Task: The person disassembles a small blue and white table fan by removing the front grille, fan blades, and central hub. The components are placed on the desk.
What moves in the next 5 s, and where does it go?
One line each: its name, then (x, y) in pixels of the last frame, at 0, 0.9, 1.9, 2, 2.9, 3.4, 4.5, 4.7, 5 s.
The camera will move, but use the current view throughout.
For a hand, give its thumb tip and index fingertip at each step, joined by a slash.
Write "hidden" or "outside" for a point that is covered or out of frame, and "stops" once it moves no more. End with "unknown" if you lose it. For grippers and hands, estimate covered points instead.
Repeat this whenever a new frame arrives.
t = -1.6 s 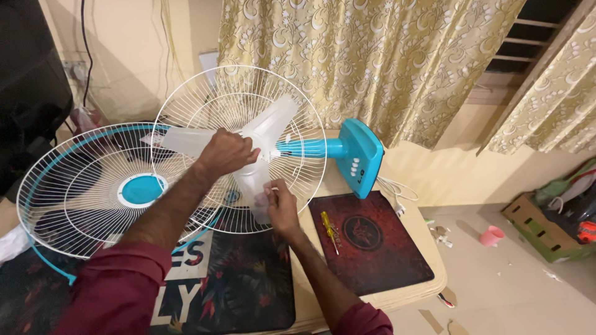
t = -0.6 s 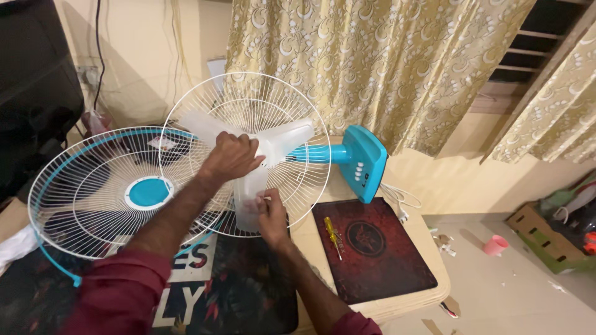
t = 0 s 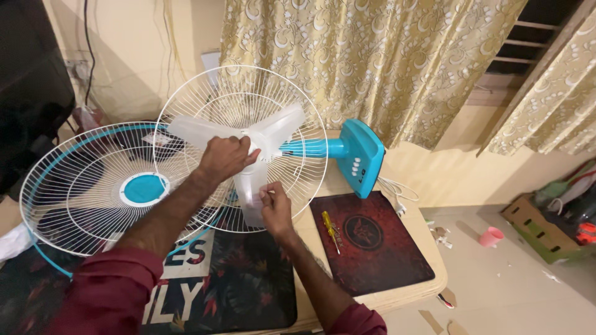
left hand: (257, 151)/(240, 148) (261, 148)/(240, 142) (257, 142)/(243, 149) (255, 140)/(242, 151) (252, 139)/(239, 149) (255, 143)/(233, 147) (218, 151)/(213, 147) (215, 163)/(212, 157) (241, 193)/(231, 196)
right hand: (263, 193)/(264, 191) (251, 194)/(253, 192) (255, 190)/(257, 188) (251, 193)/(254, 193) (244, 199)/(249, 188) (276, 186)/(271, 170) (236, 157)/(254, 152) (236, 150)/(255, 153) (240, 141)/(255, 152)

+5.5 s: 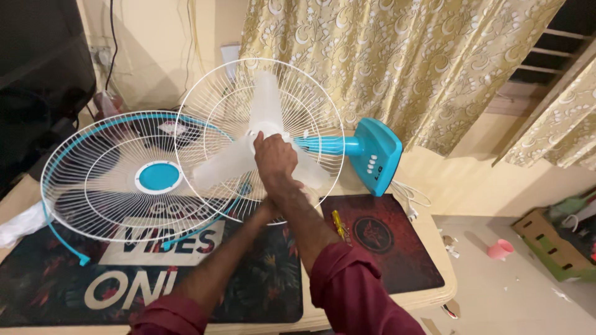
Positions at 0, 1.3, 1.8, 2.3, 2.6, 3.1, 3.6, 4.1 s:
left hand: (303, 196)/(302, 193) (253, 190)/(251, 191) (306, 195)/(303, 188) (218, 154)/(217, 153) (237, 182)/(236, 183) (288, 196)/(289, 201) (287, 203)/(280, 201) (219, 150)/(217, 148)

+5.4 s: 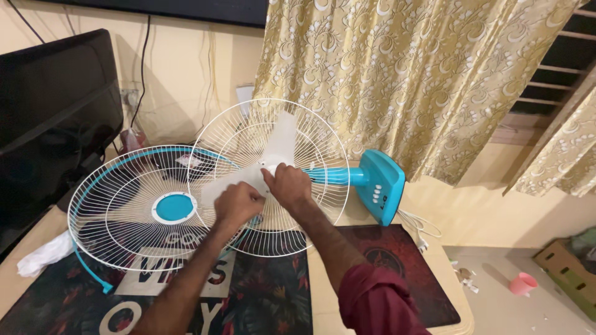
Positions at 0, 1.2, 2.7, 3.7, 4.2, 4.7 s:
left hand: (260, 200)/(258, 200) (222, 178)/(224, 171) (221, 178)/(220, 173) (217, 180)/(216, 173) (214, 193)/(213, 178) (217, 196)/(211, 180)
right hand: (263, 172)/(283, 178) (268, 189)/(283, 176) (281, 191)/(281, 175) (280, 195)/(276, 166) stops

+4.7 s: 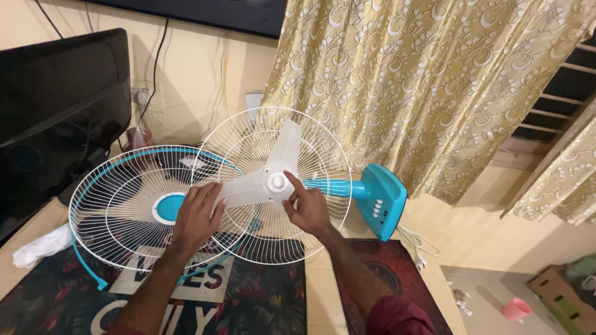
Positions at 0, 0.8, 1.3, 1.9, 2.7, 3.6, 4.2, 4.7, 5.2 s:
white round hub cap nut: (277, 181) (277, 181) (278, 181) (274, 184) (270, 180) (358, 221) (362, 257) (380, 273) (363, 270)
right hand: (285, 204)/(286, 173) (288, 202)/(285, 178) (282, 200)/(284, 174) (277, 193)/(277, 178) (271, 191)/(274, 173) (365, 227)/(361, 215) (362, 263)/(368, 256) (384, 280)/(384, 273) (365, 271)/(361, 257)

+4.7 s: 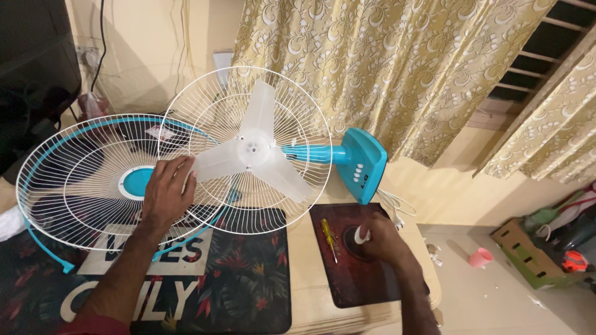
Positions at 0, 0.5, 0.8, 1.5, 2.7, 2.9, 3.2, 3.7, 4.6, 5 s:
white round hub cap nut: (361, 235) (345, 233) (346, 230) (345, 231) (348, 235) (348, 235) (348, 235) (348, 235) hidden hidden
left hand: (193, 174)/(191, 159) (193, 175)/(191, 159) (193, 174)/(191, 159) (193, 176)/(191, 160) (197, 172)/(196, 160) (194, 164)/(194, 159) (198, 168)/(196, 166) (198, 170)/(198, 168) (239, 135)/(241, 144) (235, 138)/(240, 142)
right hand: (365, 241)/(365, 235) (346, 234)/(343, 221) (345, 237)/(343, 218) (337, 243)/(349, 241) (284, 168)/(296, 150) (287, 170)/(289, 164) (294, 167)/(289, 160) (298, 167)/(290, 158) (267, 151)/(272, 153) (266, 149)/(267, 147)

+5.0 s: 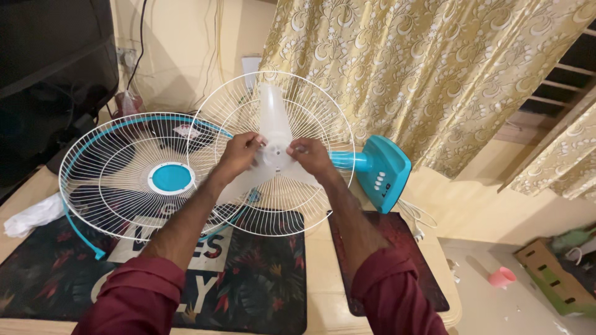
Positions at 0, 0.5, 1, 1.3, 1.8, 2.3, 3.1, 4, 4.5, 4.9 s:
translucent white three-blade fan propeller: (276, 152) (277, 151) (276, 153) (277, 155) (279, 154) (283, 153) (270, 155) (186, 129) (147, 151) (172, 171)
left hand: (260, 139)/(264, 144) (262, 135)/(266, 141) (265, 142)/(263, 152) (269, 147)/(269, 149) (270, 146)/(272, 148) (276, 142)/(277, 148) (253, 152)/(258, 151) (178, 144)/(173, 138) (121, 156)/(125, 154) (164, 159)/(166, 166)
right hand: (288, 151)/(290, 149) (289, 151)/(291, 149) (288, 153)/(291, 153) (285, 157)/(288, 159) (287, 155)/(291, 158) (293, 154)/(296, 154) (279, 149)/(284, 131) (269, 172)/(268, 169) (272, 179)/(271, 175) (275, 179)/(273, 175)

